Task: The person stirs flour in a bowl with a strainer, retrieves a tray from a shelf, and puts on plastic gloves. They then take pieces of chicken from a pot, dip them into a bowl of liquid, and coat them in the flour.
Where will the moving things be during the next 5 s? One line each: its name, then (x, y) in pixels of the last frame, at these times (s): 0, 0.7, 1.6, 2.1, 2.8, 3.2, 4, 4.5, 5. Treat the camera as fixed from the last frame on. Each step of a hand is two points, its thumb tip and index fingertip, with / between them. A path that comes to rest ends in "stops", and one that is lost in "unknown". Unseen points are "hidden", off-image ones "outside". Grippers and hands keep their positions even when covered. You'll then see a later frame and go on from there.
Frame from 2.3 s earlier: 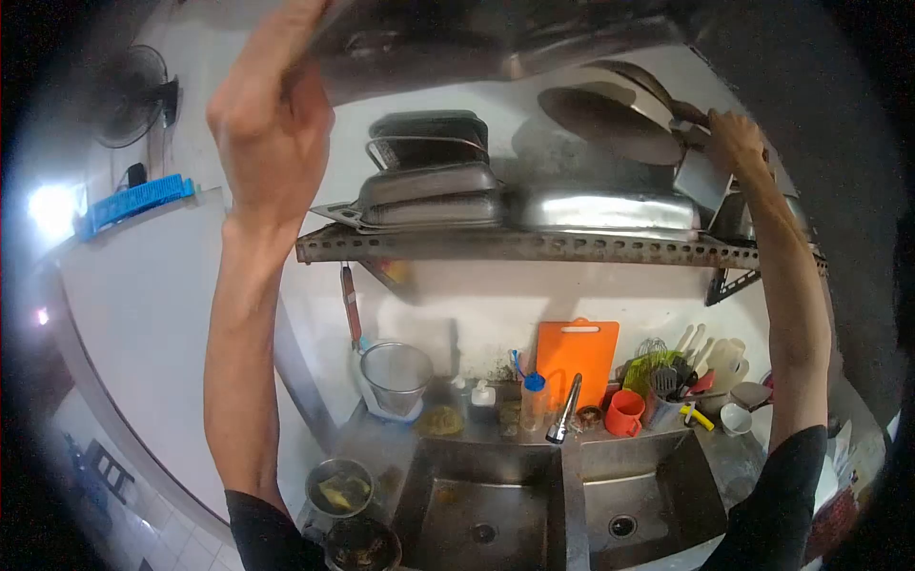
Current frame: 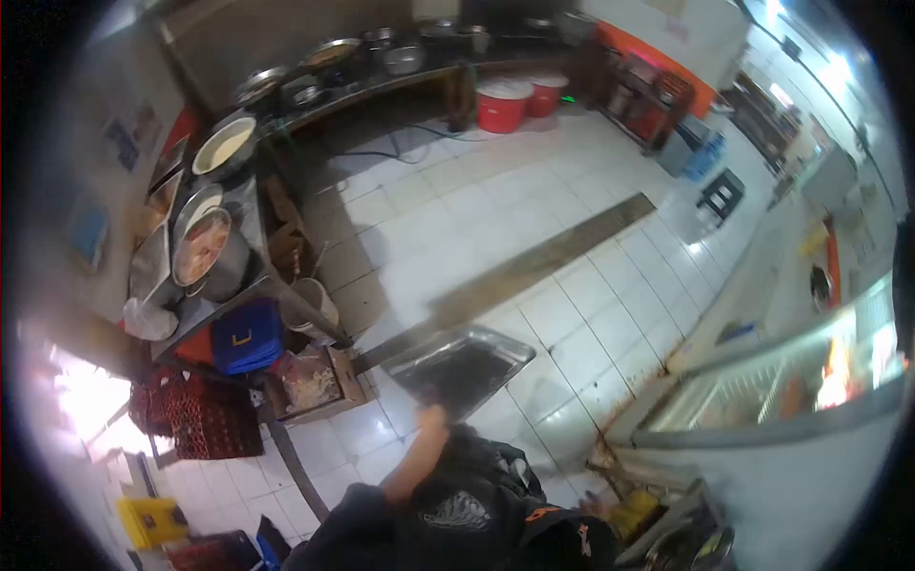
shiny rectangular metal tray: (457, 371) (375, 279) (334, 127) (278, 93) (225, 138) stops
left hand: (441, 399)/(432, 391) (378, 313)/(376, 311) (297, 152)/(299, 157) (250, 138)/(260, 147) (241, 179)/(250, 193) (246, 156)/(251, 169) (276, 124)/(270, 134) (277, 132)/(277, 136) (276, 132)/(276, 138)
right hand: (577, 501)/(580, 493) (564, 289)/(566, 285) (387, 117)/(390, 124) (312, 89)/(320, 88) (257, 121)/(259, 129) (280, 131)/(278, 134) (271, 124)/(269, 127) (272, 125)/(273, 128) (282, 123)/(284, 127)

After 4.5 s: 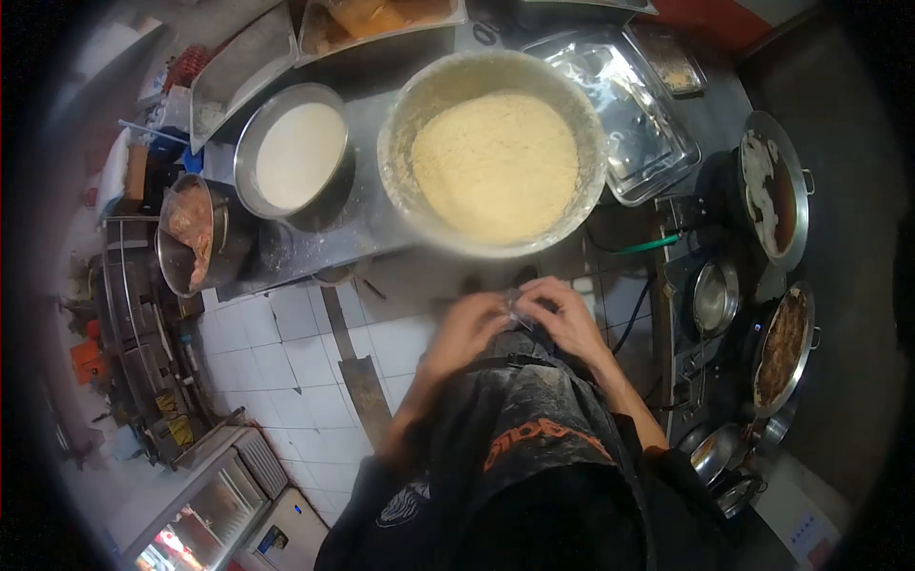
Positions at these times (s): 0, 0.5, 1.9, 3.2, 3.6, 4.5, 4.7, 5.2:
clear plastic glove: (515, 307) (493, 329) (536, 343) (541, 327) (559, 342) (537, 347) (554, 339) (577, 321)
left hand: (501, 313)/(497, 307) (484, 322)/(477, 312) (483, 293)/(484, 304) (489, 301)/(483, 300) (530, 347)/(527, 335) (526, 343)/(522, 334) (527, 332)/(514, 330) (557, 373)/(549, 372)
right hand: (525, 306)/(524, 301) (512, 336)/(513, 331) (584, 345)/(572, 342) (583, 340)/(574, 335) (572, 349)/(564, 343) (563, 353)/(567, 343) (557, 361)/(557, 346) (608, 340)/(588, 306)

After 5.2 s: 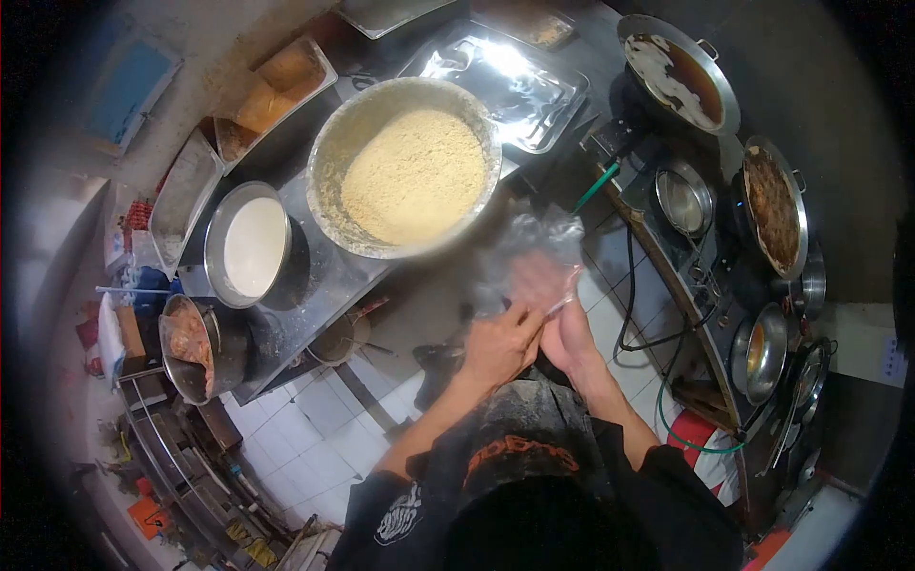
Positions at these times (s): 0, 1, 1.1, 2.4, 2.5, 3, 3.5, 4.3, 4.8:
clear plastic glove: hidden hidden (509, 321) (509, 281) (512, 281) (504, 313) (521, 275) (518, 325) (579, 368)
left hand: (540, 320)/(531, 322) (533, 335)/(529, 331) (504, 322)/(502, 306) (473, 293)/(478, 299) (465, 293)/(467, 300) (510, 327)/(491, 329) (476, 302)/(465, 313) (491, 324)/(491, 327) (576, 395)/(567, 390)
right hand: (571, 265)/(540, 249) (603, 222)/(577, 194) (584, 238)/(588, 198) (547, 269)/(545, 271) (559, 266)/(557, 266) (507, 314)/(508, 314) (534, 297)/(537, 295) (529, 330)/(529, 322) (588, 378)/(588, 364)

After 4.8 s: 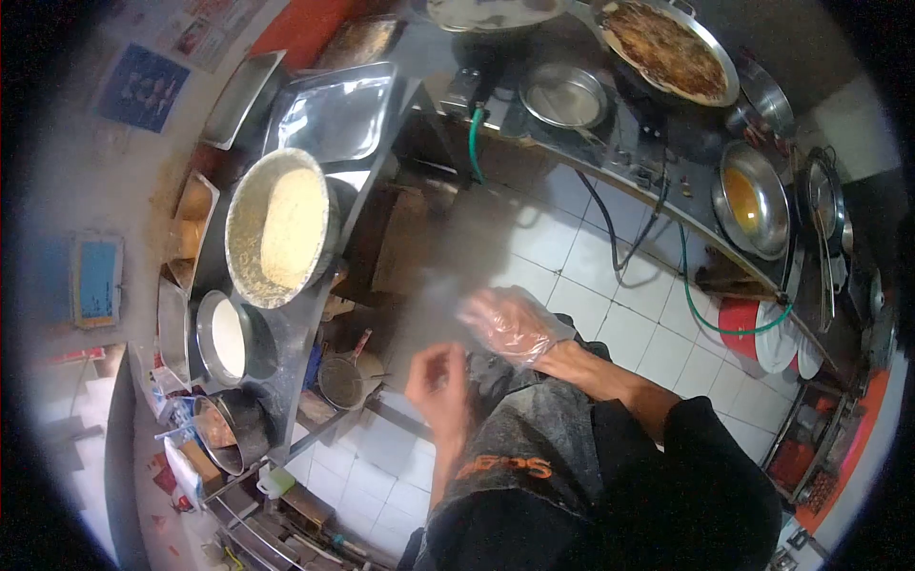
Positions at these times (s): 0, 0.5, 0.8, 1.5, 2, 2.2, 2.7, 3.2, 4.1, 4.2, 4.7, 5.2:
clear plastic glove: (450, 317) (507, 327) (507, 300) (492, 310) (541, 310) (536, 296) (542, 292) (543, 299) (543, 302) (542, 299) (515, 311) (472, 318)
left hand: (453, 345)/(447, 343) (487, 361)/(500, 354) (478, 352)/(499, 330) (457, 362)/(476, 309) (489, 356)/(542, 315) (493, 355)/(529, 324) (501, 346)/(508, 292) (492, 322)/(493, 283) (512, 330)/(508, 283) (517, 316)/(498, 274) (467, 332)/(488, 267) (456, 337)/(445, 279)
right hand: (474, 323)/(467, 309) (534, 383)/(520, 372) (538, 386)/(522, 372) (541, 378)/(537, 363) (593, 311)/(595, 291) (573, 304)/(575, 302) (547, 362)/(548, 340) (555, 357)/(555, 349) (553, 368)/(551, 358) (552, 370)/(548, 359) (547, 369)/(541, 358) (530, 367)/(518, 356)

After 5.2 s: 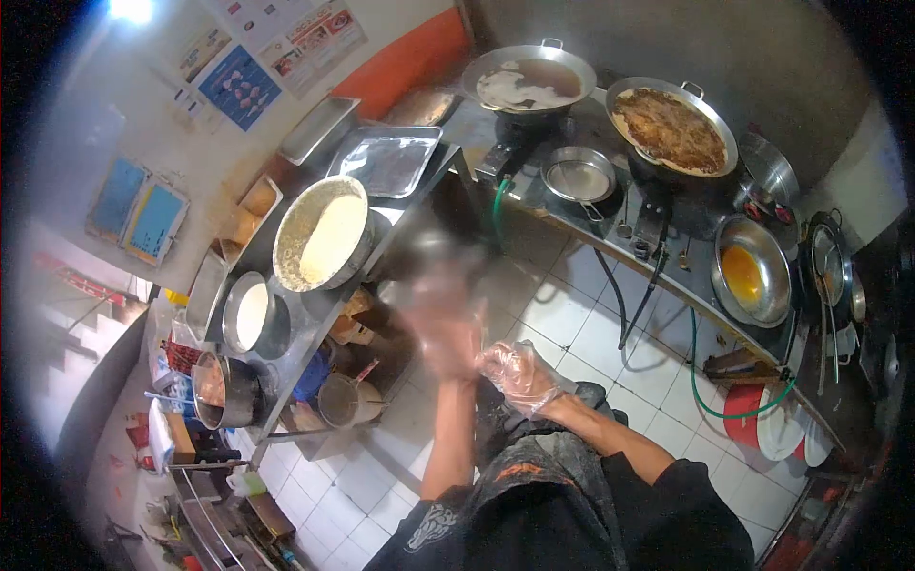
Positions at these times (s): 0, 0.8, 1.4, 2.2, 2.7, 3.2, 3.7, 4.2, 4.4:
clear plastic glove: (443, 307) (428, 319) (514, 285) (471, 300) (474, 300) (461, 307) (466, 304) (475, 312) (475, 312)
left hand: (424, 308)/(429, 269) (382, 312)/(418, 267) (449, 325)/(489, 300) (449, 311)/(477, 297) (467, 318)/(477, 302) (430, 321)/(452, 290) (422, 320)/(451, 289) (429, 311)/(474, 280) (429, 309)/(477, 274)
right hand: (489, 369)/(479, 357) (492, 314)/(491, 298) (572, 233)/(558, 231) (484, 331)/(483, 302) (491, 344)/(487, 333) (480, 355)/(482, 344) (482, 353)/(481, 346) stops

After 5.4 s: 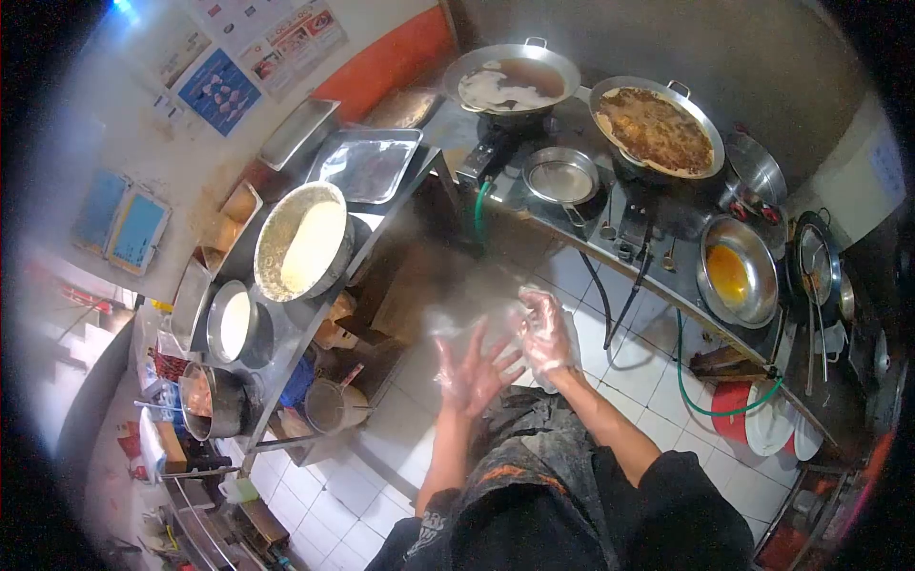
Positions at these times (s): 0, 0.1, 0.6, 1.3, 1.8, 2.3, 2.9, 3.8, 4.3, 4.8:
clear plastic glove: (475, 335) (468, 341) (469, 338) (482, 350) (468, 337) (462, 336) (476, 345) (458, 333) (442, 323) (432, 317)
left hand: (437, 335)/(487, 314) (430, 333)/(478, 309) (424, 322)/(468, 294) (441, 334)/(500, 312) (421, 329)/(464, 298) (424, 324)/(472, 297) (431, 327)/(488, 298) (415, 327)/(450, 294) (397, 321)/(423, 282) (385, 309)/(412, 272)
right hand: (509, 318)/(517, 302) (493, 352)/(494, 326) (482, 379)/(477, 368) (520, 317)/(519, 314) (477, 385)/(471, 371) (477, 384)/(475, 376) (517, 313)/(519, 314) (472, 379)/(465, 369) (464, 374)/(463, 368) (462, 375)/(462, 368)

